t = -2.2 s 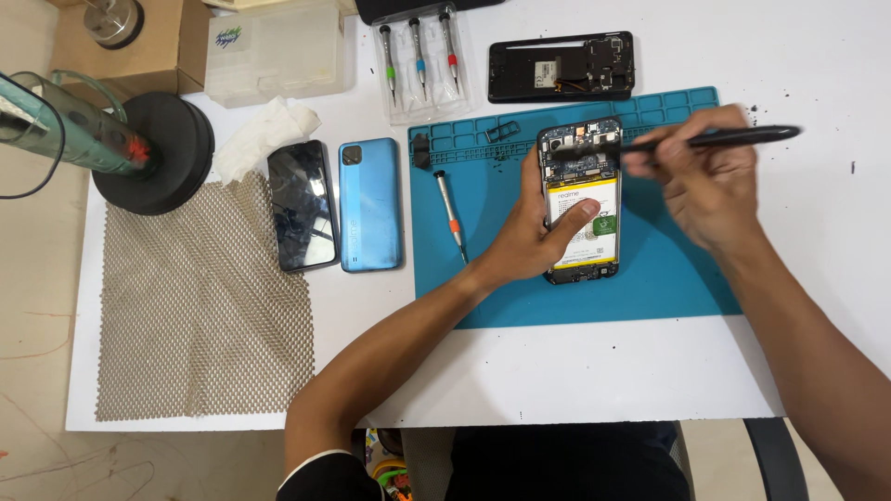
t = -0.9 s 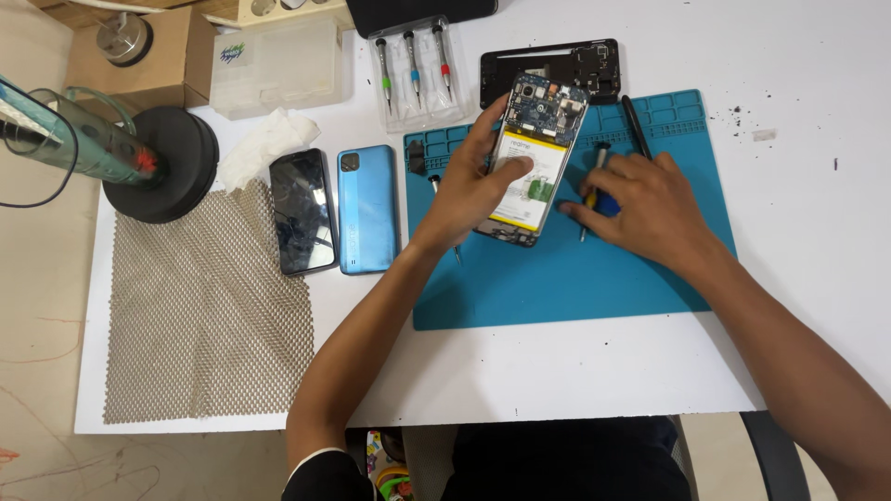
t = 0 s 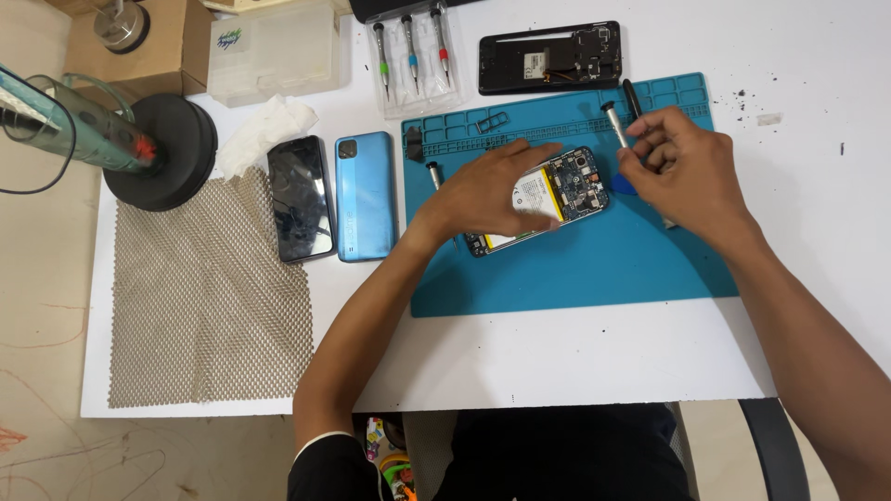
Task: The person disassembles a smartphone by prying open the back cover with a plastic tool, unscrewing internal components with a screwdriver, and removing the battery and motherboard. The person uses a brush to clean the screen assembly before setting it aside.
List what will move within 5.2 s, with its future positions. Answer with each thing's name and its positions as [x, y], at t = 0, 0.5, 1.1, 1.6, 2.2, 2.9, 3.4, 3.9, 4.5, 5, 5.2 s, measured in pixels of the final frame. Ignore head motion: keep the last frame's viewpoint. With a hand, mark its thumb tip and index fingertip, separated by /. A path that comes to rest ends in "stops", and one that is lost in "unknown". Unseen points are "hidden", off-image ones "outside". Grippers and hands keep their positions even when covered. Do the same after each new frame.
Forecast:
opened phone chassis with circuit board: [537, 202] [531, 178] [543, 158] [539, 162] [549, 169] [566, 189] stops
white and yellow phone battery: [521, 209] [519, 195] [544, 179] [545, 184] [551, 193] [563, 213] stops
screwdriver with yellow band: [625, 149] [639, 138] [608, 169] [584, 214] stops
blue plastic pry pick: [621, 184] [621, 184] [619, 182] [618, 181] [619, 145] [603, 153] [601, 158] [606, 161] [608, 150] [601, 160] [602, 159]
left hand: [542, 229]/[558, 145] [550, 214]/[520, 146] [556, 155]/[523, 126] [542, 158]/[515, 128] [552, 170]/[533, 131] [569, 189]/[556, 136] [570, 192]/[557, 133] stops
right hand: [623, 158]/[637, 135] [639, 139]/[656, 99] [602, 183]/[610, 150] [619, 184]/[639, 164] [627, 156]/[627, 136] [612, 159]/[612, 142] [617, 159]/[606, 144] [615, 157]/[603, 144] [617, 151]/[621, 136] [606, 157]/[608, 146] [608, 149]/[608, 141]

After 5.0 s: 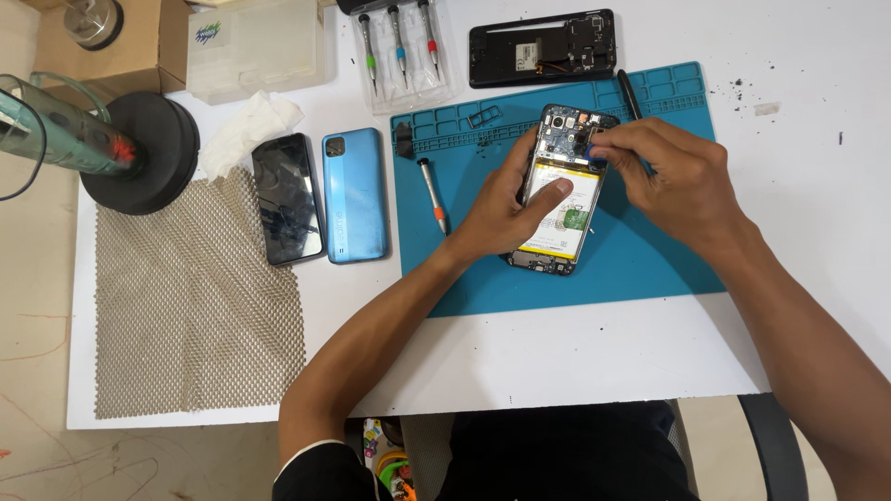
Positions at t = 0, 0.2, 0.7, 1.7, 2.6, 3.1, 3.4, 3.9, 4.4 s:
opened phone chassis with circuit board: [562, 189] [561, 189] [559, 190] [560, 192] [532, 163] [522, 155] [527, 155] [534, 164] [528, 203]
white and yellow phone battery: [558, 213] [559, 213] [557, 213] [558, 215] [534, 184] [525, 177] [530, 176] [533, 187] [508, 212]
screwdriver with yellow band: [580, 212] [580, 212] [580, 212] [580, 212] [580, 212] [582, 196] [597, 167] [620, 147] [617, 159]
blue plastic pry pick: [597, 154] [598, 153] [601, 137] [575, 150] [651, 102] [661, 89] stops
left hand: [567, 189]/[555, 127] [567, 189]/[553, 126] [566, 190]/[551, 126] [568, 191]/[553, 125] [526, 166]/[501, 105] [517, 155]/[493, 114] [521, 157]/[501, 117] [527, 166]/[510, 118] [530, 200]/[552, 159]
right hand: [601, 149]/[603, 137] [603, 141]/[603, 133] [608, 132]/[608, 115] [584, 147]/[581, 131] [634, 130]/[636, 124] [570, 216]/[574, 196] [594, 203]/[606, 195] [615, 181]/[621, 163] [615, 197]/[624, 170]

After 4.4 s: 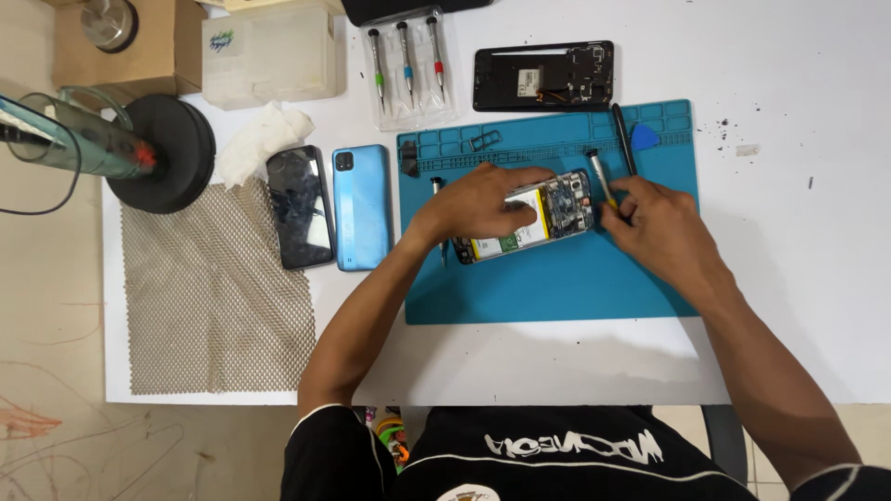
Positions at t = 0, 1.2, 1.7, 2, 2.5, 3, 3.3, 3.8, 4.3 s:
opened phone chassis with circuit board: [526, 217] [525, 163] [526, 163] [527, 163] [527, 164] [526, 167] [527, 168] [529, 162] [530, 160]
white and yellow phone battery: [508, 224] [524, 179] [529, 175] [530, 175] [531, 176] [529, 178] [529, 180] [533, 175] [537, 174]
blue plastic pry pick: [645, 136] [617, 118] [565, 138] [558, 135] [561, 133] [567, 128] [636, 103] [626, 71] [626, 71]
left hand: [528, 216]/[550, 176] [546, 169]/[512, 128] [539, 169]/[502, 133] [541, 175]/[505, 133] [548, 178]/[504, 132] [570, 188]/[503, 130] [567, 190]/[506, 130] [542, 179]/[499, 124] [508, 164]/[508, 124]
right hand: [605, 215]/[615, 189] [617, 135]/[623, 116] [578, 156]/[584, 149] [570, 161]/[584, 158] [577, 154]/[581, 154] [591, 156]/[596, 142] [646, 129]/[656, 122] [575, 171]/[577, 140] [555, 191]/[559, 158]

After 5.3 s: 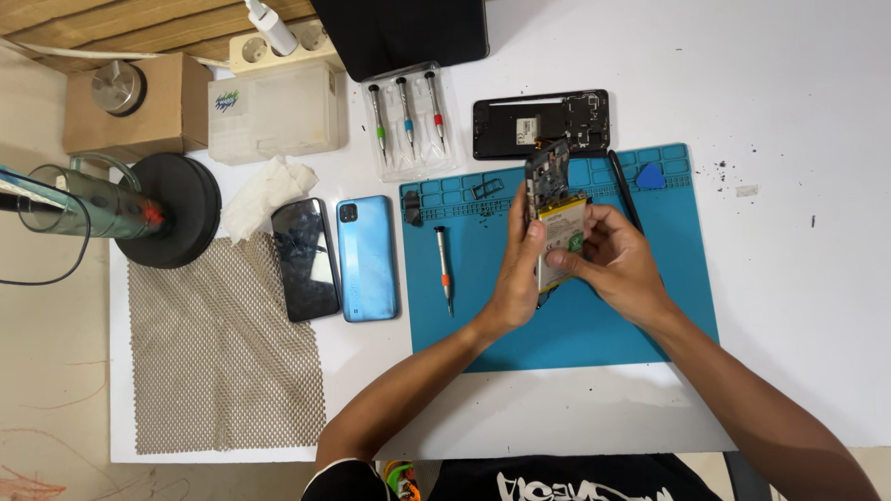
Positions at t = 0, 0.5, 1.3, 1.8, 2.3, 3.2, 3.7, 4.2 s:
opened phone chassis with circuit board: [548, 216] [532, 222] [540, 226] [541, 226] [558, 231] [522, 213] [529, 216] [532, 217]
white and yellow phone battery: [561, 245] [692, 169] [662, 173] [654, 177] stops
left hand: [533, 226]/[531, 178] [513, 210]/[524, 182] [510, 212]/[537, 194] [510, 212]/[539, 192] [520, 217]/[545, 191] [484, 210]/[544, 185] [495, 215]/[554, 192] [497, 214]/[551, 190]
right hand: [556, 258]/[568, 226] [690, 161]/[723, 150] [655, 167]/[689, 156] [580, 220]/[583, 196] [553, 226]/[558, 215] [528, 292]/[537, 252] [537, 291]/[541, 250] [543, 289]/[547, 245]

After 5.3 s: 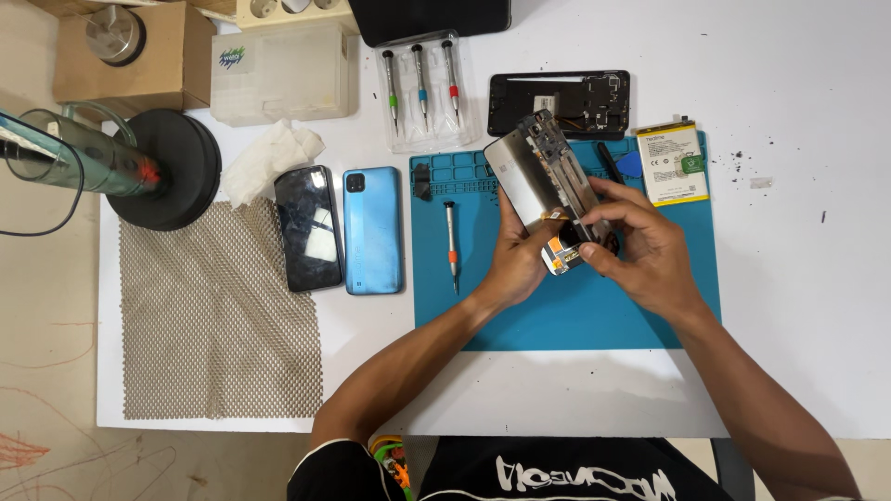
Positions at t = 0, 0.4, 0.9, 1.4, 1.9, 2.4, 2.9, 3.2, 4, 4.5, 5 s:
opened phone chassis with circuit board: [568, 188] [607, 161] [686, 137] [674, 145] [672, 137] stops
phone screen panel with orange flex cable: [530, 195] [540, 193] [547, 200] [554, 199] [536, 234] [545, 234] [546, 235] [544, 239] [596, 254] [595, 245] [600, 263]
black brush with white bristles: [631, 205] [631, 205] [631, 205] [631, 205] [635, 210] [638, 209] [631, 204] [642, 199] [733, 380] [765, 348] [784, 349]
left hand: [558, 226]/[519, 166] [551, 213]/[525, 165] [545, 199]/[546, 170] [552, 192]/[550, 179] [549, 242]/[559, 213] [550, 247]/[558, 195] [530, 270]/[530, 214] [529, 280]/[532, 206] [575, 247]/[590, 204] [558, 230]/[596, 209] [565, 248]/[610, 232]
right hand: [581, 250]/[583, 223] [610, 237]/[618, 208] [657, 196]/[677, 181] [638, 200]/[690, 164] [621, 231]/[643, 212] [625, 228]/[643, 213] [638, 232]/[639, 199] [645, 229]/[638, 202] [681, 404]/[737, 392] [790, 388]/[779, 318] [805, 383]/[798, 319]

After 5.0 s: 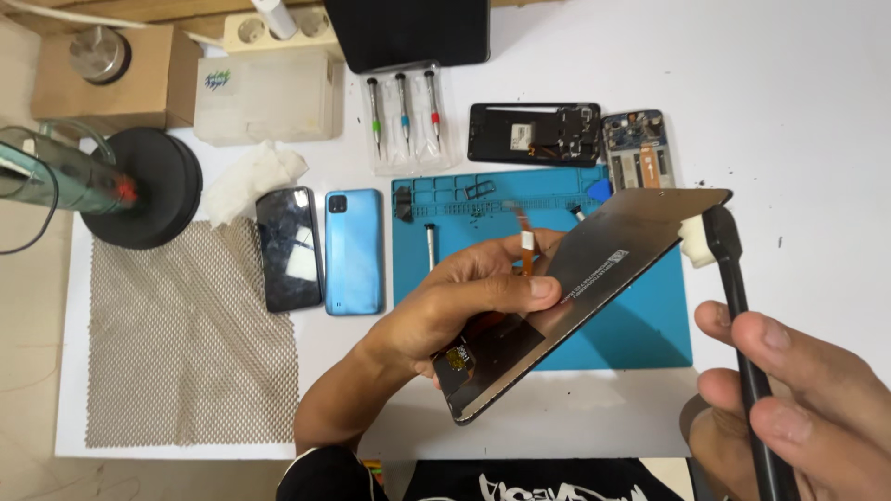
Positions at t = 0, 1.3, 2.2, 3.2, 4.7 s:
phone screen panel with orange flex cable: [576, 295] [576, 305] [578, 289] [572, 303] [550, 260]
black brush with white bristles: [753, 376] [755, 389] [741, 398] [728, 397] [738, 339]
left hand: [542, 281]/[585, 264] [540, 291]/[576, 258] [551, 284]/[587, 251] [541, 295]/[583, 258] [523, 258]/[552, 208]
right hand: [775, 409]/[764, 346] [779, 431]/[761, 348] [757, 417]/[708, 365] [752, 413]/[719, 359] [698, 340]/[695, 324]

